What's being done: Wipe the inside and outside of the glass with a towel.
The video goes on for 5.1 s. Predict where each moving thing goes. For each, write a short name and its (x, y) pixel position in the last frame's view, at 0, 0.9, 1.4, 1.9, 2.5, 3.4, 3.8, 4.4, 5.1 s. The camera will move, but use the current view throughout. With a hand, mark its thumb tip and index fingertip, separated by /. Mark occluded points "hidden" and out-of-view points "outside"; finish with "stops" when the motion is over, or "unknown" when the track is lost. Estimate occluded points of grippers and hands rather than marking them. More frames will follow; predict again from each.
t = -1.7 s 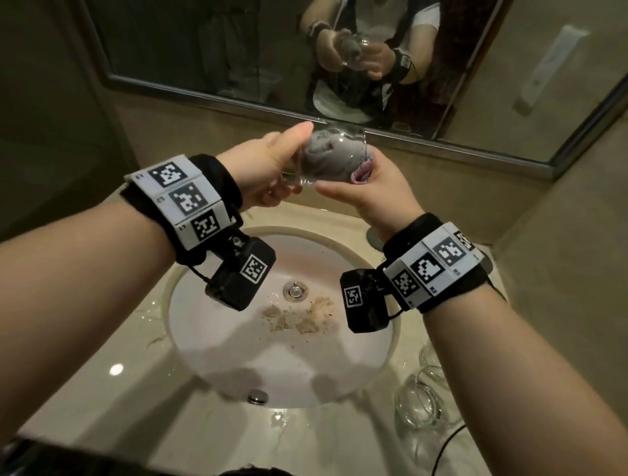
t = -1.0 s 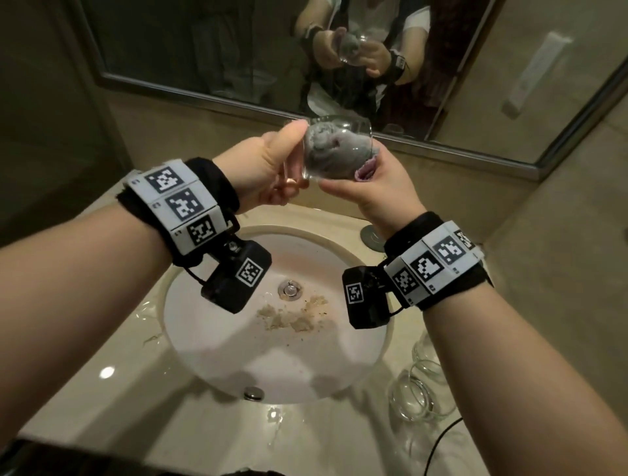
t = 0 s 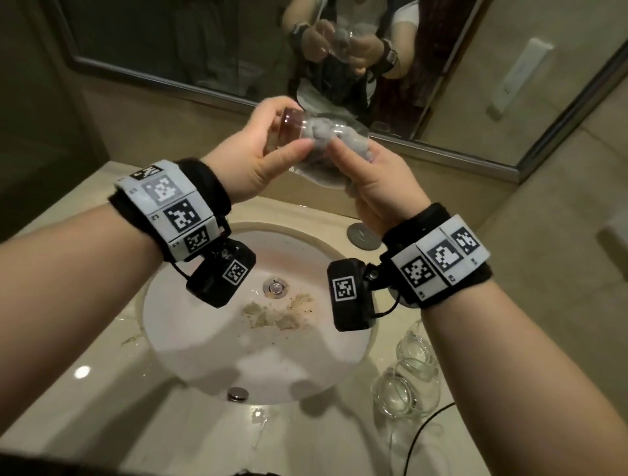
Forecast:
clear drinking glass: (322, 145) (301, 151) (298, 149) (309, 152) (286, 164) (272, 191) (252, 210) (239, 211) (243, 205)
gray and pink towel: (336, 149) (318, 153) (310, 148) (325, 152) (298, 166) (288, 188) (280, 203) (265, 198) (266, 190)
left hand: (311, 141)/(301, 108) (288, 153)/(279, 121) (265, 106)/(293, 161) (297, 177)/(287, 124) (270, 128)/(269, 151) (249, 154)/(258, 188) (215, 169)/(270, 209) (232, 180)/(255, 205) (225, 170)/(254, 205)
right hand: (314, 140)/(308, 140) (299, 182)/(303, 148) (291, 181)/(307, 141) (307, 181)/(306, 147) (313, 188)/(298, 151) (292, 190)/(298, 162) (283, 198)/(279, 175) (268, 195)/(263, 178) (271, 184)/(264, 170)

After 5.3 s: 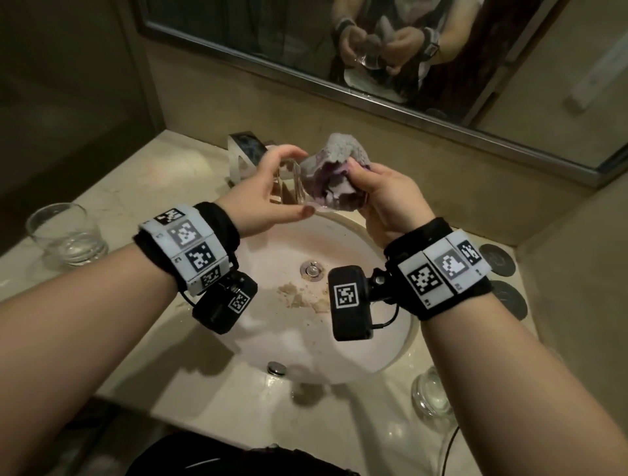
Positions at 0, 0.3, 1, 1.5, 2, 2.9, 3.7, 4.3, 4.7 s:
clear drinking glass: (309, 182) (306, 186) (317, 181) (310, 178) (303, 161) (245, 156) (41, 165) (245, 257) (398, 358)
gray and pink towel: (337, 173) (333, 172) (346, 162) (342, 164) (387, 164) (295, 186) (140, 275) (284, 344) outside
left hand: (321, 210)/(306, 156) (296, 150)/(313, 188) (306, 149)/(326, 190) (309, 171)/(308, 178) (317, 195)/(310, 161) (243, 204)/(222, 133) outside (195, 328)/(197, 237) (386, 433)/(414, 341)
right hand: (341, 163)/(330, 164) (336, 173)/(331, 154) (349, 157)/(342, 146) (338, 168)/(336, 151) (389, 162)/(392, 145) (296, 176)/(276, 172) (144, 259)/(132, 261) (292, 334)/(298, 290) (425, 459)/(434, 430)

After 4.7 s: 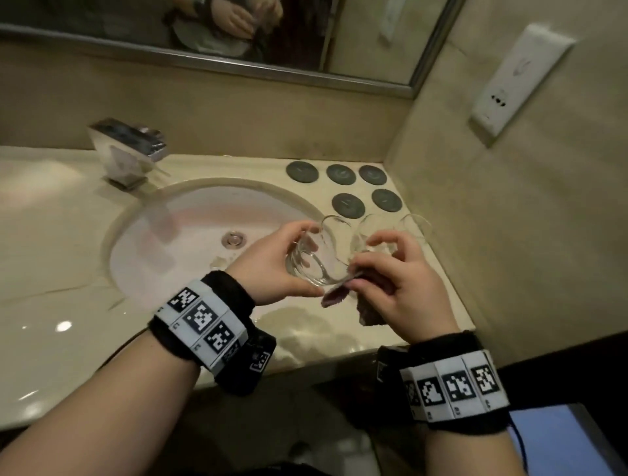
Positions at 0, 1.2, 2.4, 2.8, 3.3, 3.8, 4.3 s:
clear drinking glass: (322, 255) (412, 266) stops
gray and pink towel: (357, 296) (415, 290) (216, 235) (130, 239) (180, 241) (291, 201) (286, 144)
clear drinking glass: hidden hidden hidden outside outside (167, 185) (216, 191)
left hand: (325, 291)/(321, 225) (376, 228)/(367, 221) outside outside outside (137, 185)/(143, 184) (189, 189)/(195, 188)
right hand: (348, 283)/(348, 265) (418, 276)/(414, 275) (213, 211)/(219, 218) (137, 208)/(100, 224) (184, 213)/(172, 217) (316, 183)/(292, 186) (313, 126)/(261, 155)

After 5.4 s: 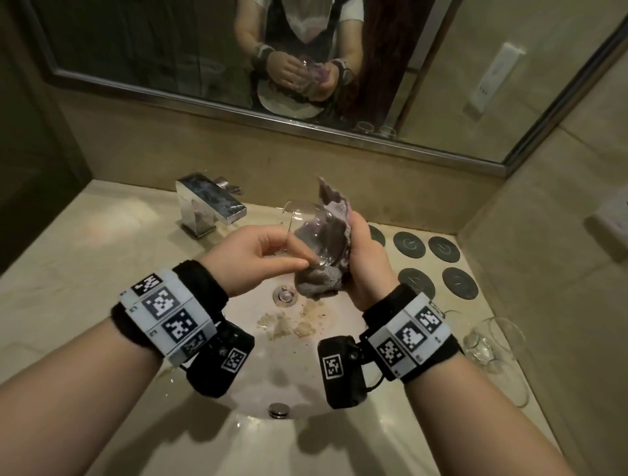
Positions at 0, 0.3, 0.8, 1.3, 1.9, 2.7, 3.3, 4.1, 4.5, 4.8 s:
gray and pink towel: (328, 243) (320, 222) (326, 229) (318, 240) (284, 192) (315, 173) (297, 169) (312, 154) (299, 159) (315, 147)
clear drinking glass: (308, 234) (306, 234) (306, 221) (301, 224) (278, 227) (286, 207) (274, 202) (276, 184) (274, 179) (286, 199)
left hand: (306, 263)/(316, 256) (291, 220)/(302, 230) (297, 238)/(308, 233) (292, 230)/(289, 234) (268, 187)/(307, 200) (270, 191)/(292, 195) (287, 204)/(280, 179) (282, 185)/(281, 154) (280, 156)/(267, 146) (294, 214)/(292, 157)
right hand: (347, 205)/(317, 219) (335, 223)/(330, 211) (340, 190)/(321, 204) (328, 196)/(302, 211) (283, 212)/(294, 160) (318, 186)/(321, 160) (299, 175)/(302, 146) (312, 162)/(300, 145) (299, 182)/(331, 132) (330, 143)/(296, 146)

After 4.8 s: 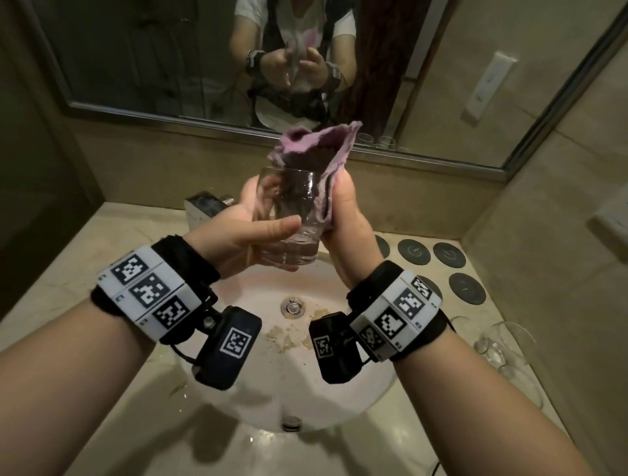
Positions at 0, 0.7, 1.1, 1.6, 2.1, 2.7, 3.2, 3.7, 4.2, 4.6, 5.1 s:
gray and pink towel: (316, 165) (326, 161) (323, 168) (326, 179) (330, 172) (310, 173) (328, 166) (317, 165) (295, 166) (318, 198) (260, 209)
clear drinking glass: (290, 216) (286, 188) (281, 192) (296, 189) (295, 187) (269, 173) (286, 175) (277, 192) (260, 197) (251, 208) (241, 256)
left hand: (298, 231)/(294, 176) (269, 171)/(299, 172) (270, 179)/(295, 192) (282, 181)/(295, 186) (270, 168)/(281, 157) (277, 176)/(274, 168) (273, 176)/(285, 157) (287, 218)/(275, 148) (282, 199)/(289, 179) (246, 208)/(252, 185) (254, 294)/(242, 225)
right hand: (330, 161)/(298, 164) (324, 168)/(298, 159) (322, 179)/(290, 182) (321, 177)/(319, 163) (308, 186)/(341, 156) (303, 182)/(313, 154) (312, 171)/(326, 150) (325, 165)/(294, 145) (307, 158)/(282, 144) (335, 172)/(336, 162) (281, 192)/(271, 201)

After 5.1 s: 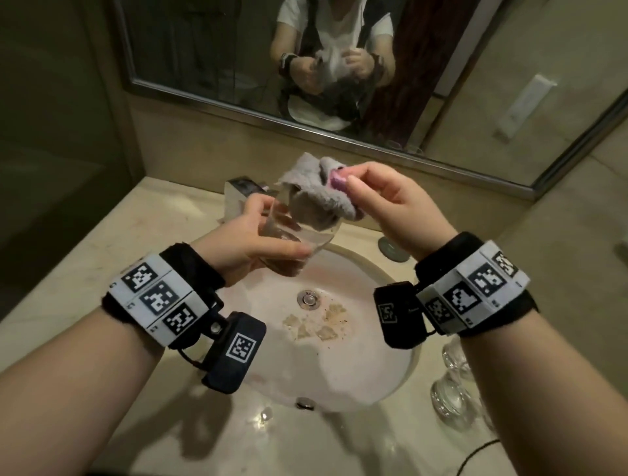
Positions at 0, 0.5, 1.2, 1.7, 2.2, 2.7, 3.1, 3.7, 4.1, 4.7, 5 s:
gray and pink towel: (320, 190) (344, 177) (331, 200) (333, 183) (337, 202) (334, 189) (344, 189) (349, 182) (343, 178) (343, 165) (347, 163)
clear drinking glass: (297, 232) (300, 200) (301, 200) (319, 187) (322, 202) (326, 194) (333, 191) (335, 178) (331, 179) (331, 166) (337, 161)
left hand: (313, 265)/(296, 205) (295, 191)/(296, 201) (308, 172)/(302, 195) (311, 149)/(332, 183) (343, 185)/(314, 197) (324, 152)/(341, 190) (335, 160)/(315, 180) (342, 217)/(322, 148) (311, 134)/(331, 185) (299, 115)/(318, 145) (333, 144)/(317, 124)
right hand: (342, 177)/(332, 184) (343, 237)/(347, 151) (340, 187)/(335, 212) (333, 237)/(335, 168) (325, 238)/(317, 196) (317, 223)/(324, 168) (328, 219)/(330, 189) (337, 220)/(333, 182) (331, 211)/(336, 173) (331, 196)/(334, 164) (332, 203)/(333, 163)

